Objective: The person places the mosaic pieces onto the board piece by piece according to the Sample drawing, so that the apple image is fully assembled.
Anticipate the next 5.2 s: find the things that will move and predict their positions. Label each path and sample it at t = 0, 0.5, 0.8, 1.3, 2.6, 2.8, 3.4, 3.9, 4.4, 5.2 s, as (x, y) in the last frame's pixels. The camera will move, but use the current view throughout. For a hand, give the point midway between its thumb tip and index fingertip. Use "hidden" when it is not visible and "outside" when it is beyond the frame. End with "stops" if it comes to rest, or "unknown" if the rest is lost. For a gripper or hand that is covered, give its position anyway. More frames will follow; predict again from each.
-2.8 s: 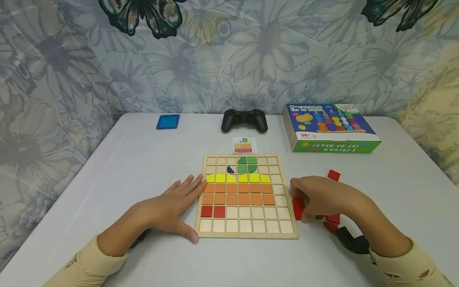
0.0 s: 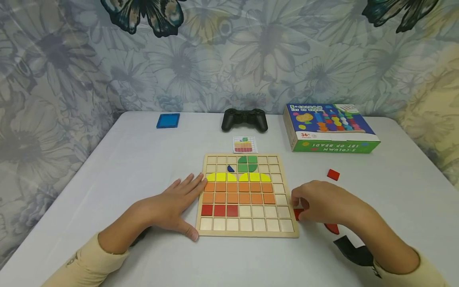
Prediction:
red square tile: (298, 214) (297, 212) (300, 205) (265, 204) (242, 208) (242, 208) (244, 210) stops
red square tile: (333, 175) (333, 175) (333, 175) (333, 175) (333, 175) (333, 175) (333, 175) (331, 173) (329, 171) (308, 186)
right hand: (301, 219) (304, 217) (305, 208) (273, 206) (247, 214) (248, 214) (254, 217) (323, 181) (343, 179) (314, 189)

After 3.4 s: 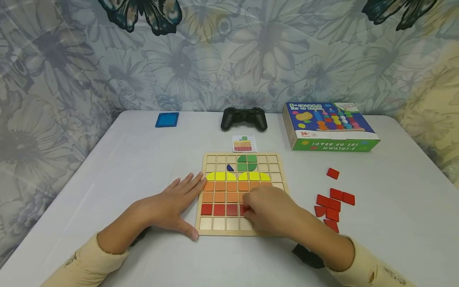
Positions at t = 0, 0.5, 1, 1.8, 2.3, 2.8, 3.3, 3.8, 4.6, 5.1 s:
red square tile: (333, 173) (330, 172) (329, 170) (307, 185) (273, 198) (258, 209) stops
right hand: (254, 216) (323, 180) (343, 178) (314, 188) (281, 200) (263, 212) (259, 215) (259, 217) unknown

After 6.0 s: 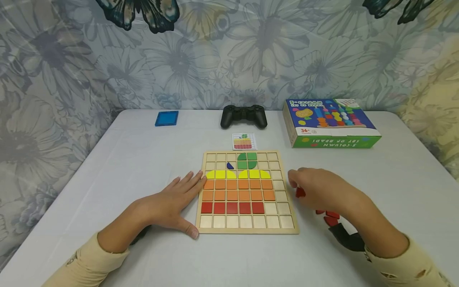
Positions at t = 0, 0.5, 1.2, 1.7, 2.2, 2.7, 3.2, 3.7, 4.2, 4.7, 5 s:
red square tile: (301, 192) (270, 209) stops
red quarter-circle tile: (319, 211) hidden hidden (302, 204) (298, 205) (298, 205) (271, 204) (209, 221) stops
right hand: (302, 197) (274, 215) unknown

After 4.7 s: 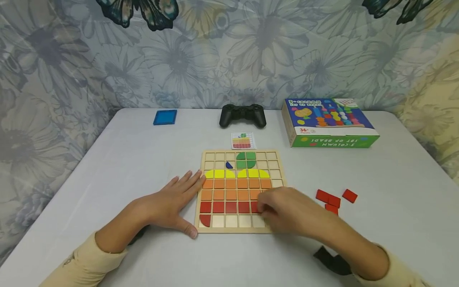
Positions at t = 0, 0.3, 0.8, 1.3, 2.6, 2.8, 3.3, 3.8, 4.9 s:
red square tile: (322, 195) (322, 195) (318, 195) (300, 192) (216, 221) stops
red square tile: (349, 195) (349, 195) (349, 195) (349, 195) (349, 195) (349, 195) (349, 195) (348, 194) (320, 190)
red square tile: (334, 201) (332, 199) (329, 197) (313, 195) stops
right hand: (269, 217) (325, 202) (328, 204) (307, 199) (230, 224) (235, 224) (286, 208) (354, 199) (319, 192)

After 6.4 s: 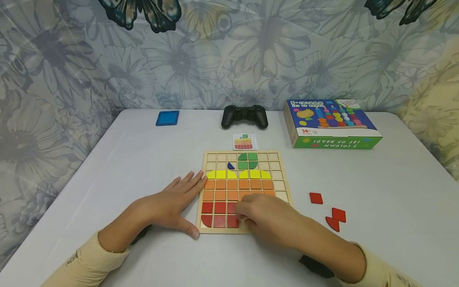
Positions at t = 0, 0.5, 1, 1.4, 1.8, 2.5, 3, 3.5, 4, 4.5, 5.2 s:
red square tile: (316, 198) (316, 198) (315, 198) (313, 197) (295, 204) (244, 225) stops
red square tile: (339, 214) (339, 214) (339, 214) (339, 214) (339, 214) (339, 214) (339, 214) (336, 208) (313, 205) (307, 205) (257, 222)
right hand: (249, 224) (309, 202) (318, 203) (312, 200) (296, 207) (254, 229) (269, 224) (340, 214) (314, 212) (306, 211) (263, 225)

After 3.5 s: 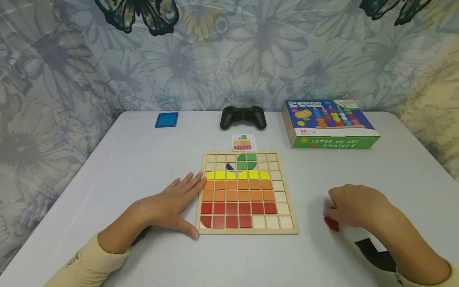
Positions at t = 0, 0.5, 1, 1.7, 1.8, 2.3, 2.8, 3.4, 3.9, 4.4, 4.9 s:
red square tile: (334, 207) (311, 204) (305, 204) (256, 222) stops
red quarter-circle tile: (331, 223) (331, 223) (331, 223) (331, 223) (331, 223) hidden hidden (301, 208) (299, 208) (301, 207) (282, 217)
right hand: (338, 213) (312, 211) (304, 211) (262, 225) (261, 224) (276, 225) unknown

